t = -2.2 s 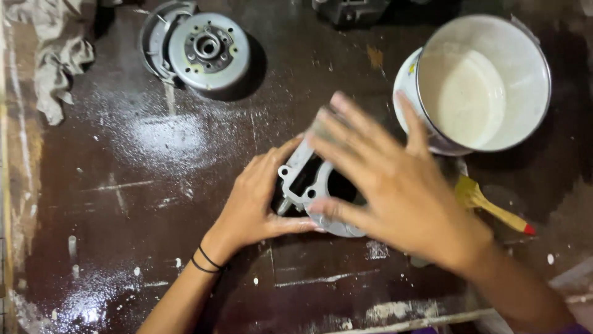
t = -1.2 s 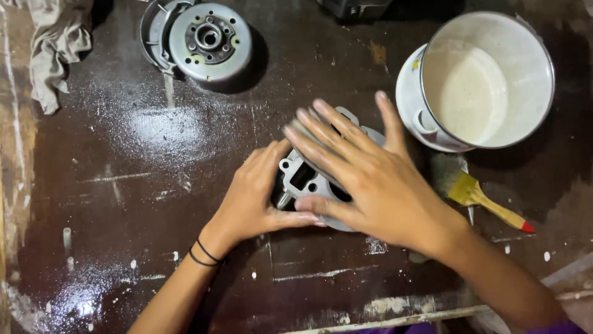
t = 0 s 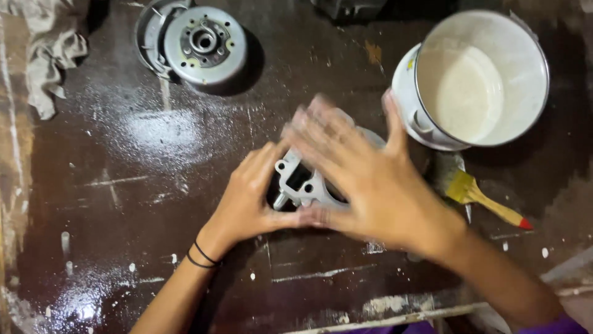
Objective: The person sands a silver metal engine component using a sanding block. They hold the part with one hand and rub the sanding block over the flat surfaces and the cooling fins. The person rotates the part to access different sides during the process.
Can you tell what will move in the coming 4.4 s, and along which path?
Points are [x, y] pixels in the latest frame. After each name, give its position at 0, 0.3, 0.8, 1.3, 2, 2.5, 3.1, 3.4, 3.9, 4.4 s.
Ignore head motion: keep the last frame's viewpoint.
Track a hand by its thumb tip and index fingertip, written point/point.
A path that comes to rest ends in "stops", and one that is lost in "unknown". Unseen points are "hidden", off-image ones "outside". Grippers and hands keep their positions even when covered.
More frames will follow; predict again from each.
folded gray-brown sanding pad: [310, 135] [304, 162] [320, 151] [311, 168] [318, 158] [322, 152] [342, 159] [356, 161] [375, 155] [380, 165]
left hand: [310, 219]/[286, 138] [309, 220]/[290, 147] [310, 220]/[285, 143] [313, 223]/[291, 139] [311, 223]/[286, 146] [317, 224]/[294, 139] [320, 226]/[298, 133] [321, 230]/[302, 135] [319, 227]/[300, 136] [316, 227]/[297, 134]
right hand: [301, 217]/[293, 130] [301, 247]/[277, 160] [309, 213]/[295, 136] [312, 248]/[283, 183] [315, 248]/[289, 167] [315, 247]/[292, 165] [341, 243]/[316, 162] [357, 248]/[331, 172] [373, 237]/[350, 163] [371, 253]/[355, 170]

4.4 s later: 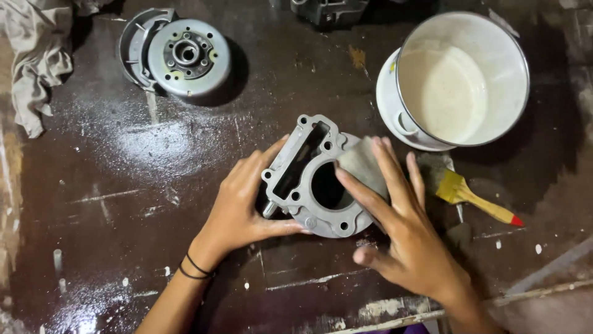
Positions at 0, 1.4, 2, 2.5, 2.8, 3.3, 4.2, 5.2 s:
silver finned engine cylinder: [320, 178] [353, 179] [344, 166] [291, 150] [300, 180] [328, 204] [323, 195] [321, 194]
folded gray-brown sanding pad: [364, 167] [393, 181] [409, 197] [408, 195] [387, 181] [372, 211] [363, 232] [351, 166]
left hand: [307, 231]/[284, 139] [363, 263]/[348, 146] [356, 216]/[384, 110] [279, 171]/[265, 67] [282, 194]/[280, 107] [317, 226]/[288, 145] [311, 227]/[280, 146] [315, 229]/[282, 148]
right hand: [357, 255]/[341, 172] [402, 212]/[396, 193] [442, 219]/[405, 183] [441, 213]/[401, 181] [408, 217]/[391, 186] [344, 283]/[379, 173] [350, 297]/[375, 211] [330, 243]/[356, 136]

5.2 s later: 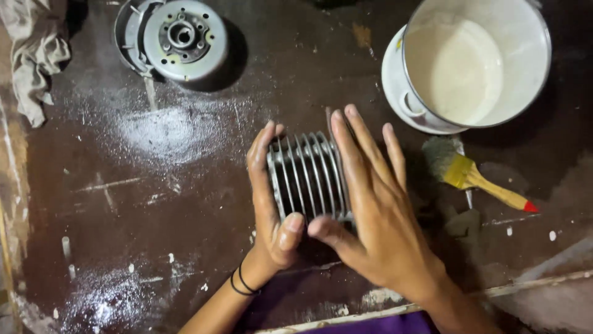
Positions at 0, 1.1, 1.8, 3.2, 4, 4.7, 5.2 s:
silver finned engine cylinder: [308, 179] [302, 187] [303, 181] [311, 190] stops
folded gray-brown sanding pad: [334, 148] [333, 191] [335, 182] [349, 200] [352, 215] [337, 195] [327, 156]
left hand: [299, 216]/[268, 133] [295, 218]/[267, 136] [297, 217]/[267, 135] [294, 224]/[277, 141] [293, 224]/[273, 142] stops
right hand: [310, 229]/[342, 116] [297, 257]/[330, 139] [300, 232]/[342, 130] [307, 254]/[357, 157] [324, 240]/[358, 173] [311, 258]/[340, 193] [303, 240]/[338, 141]

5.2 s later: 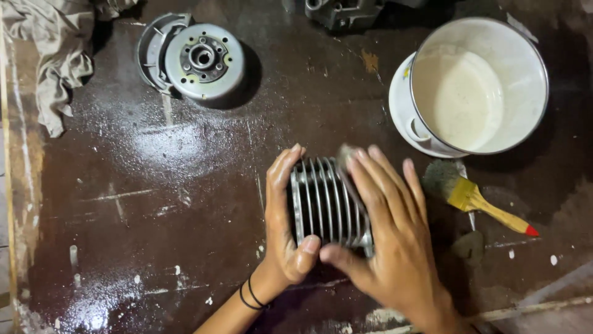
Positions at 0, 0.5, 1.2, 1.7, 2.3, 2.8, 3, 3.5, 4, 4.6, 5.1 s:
folded gray-brown sanding pad: [347, 172] [351, 180] [362, 207] [365, 217] [354, 171] [345, 188] [339, 171] [355, 188] [348, 172] [370, 161] [405, 157]
right hand: [323, 252]/[357, 159] [330, 297]/[362, 176] [327, 287]/[373, 189] [323, 298]/[377, 205] [321, 223]/[362, 145] [332, 264]/[348, 187] [317, 243]/[340, 162] [338, 250]/[352, 163] [362, 175]/[350, 157] [385, 155]/[402, 136] [411, 157]/[434, 123]

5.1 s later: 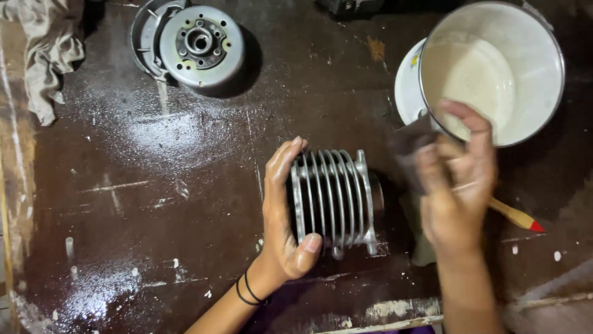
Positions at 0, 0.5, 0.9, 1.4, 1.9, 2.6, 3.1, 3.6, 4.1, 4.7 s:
folded gray-brown sanding pad: [414, 148] [367, 169] [375, 209] [366, 237] [369, 233] [382, 204] [373, 194] [371, 202] [411, 223] [368, 233]
right hand: [420, 149]/[447, 112] [385, 176]/[387, 147] [393, 216]/[384, 190] [363, 255]/[401, 222] [348, 292]/[397, 224] [363, 309]/[416, 196] [393, 184]/[377, 182] [366, 313]/[385, 195] [402, 239]/[407, 219] [354, 257]/[375, 213]

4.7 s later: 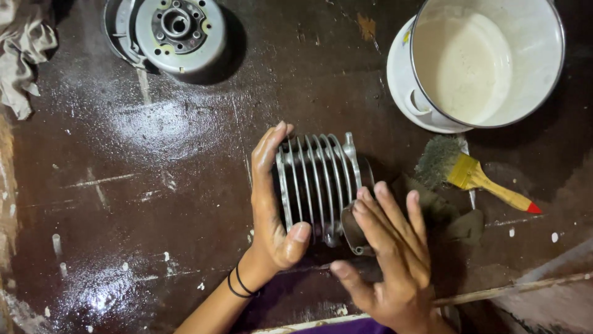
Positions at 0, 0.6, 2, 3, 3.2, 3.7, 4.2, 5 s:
folded gray-brown sanding pad: [356, 228] [351, 209] [364, 234] [361, 247] [374, 242] [378, 245] [317, 209] [320, 219]
left hand: [305, 223]/[278, 137] [305, 221]/[278, 136] [307, 225]/[277, 139] [310, 223]/[280, 137] [308, 223]/[279, 138] [308, 224]/[280, 138] [269, 216]/[281, 138] [267, 193]/[277, 131]
right hand: [342, 253]/[363, 207] [350, 226]/[362, 188] [366, 256]/[376, 228] [344, 298]/[368, 250] [347, 307]/[368, 246] [359, 309]/[379, 246] [296, 280]/[324, 198] [326, 327]/[303, 257]

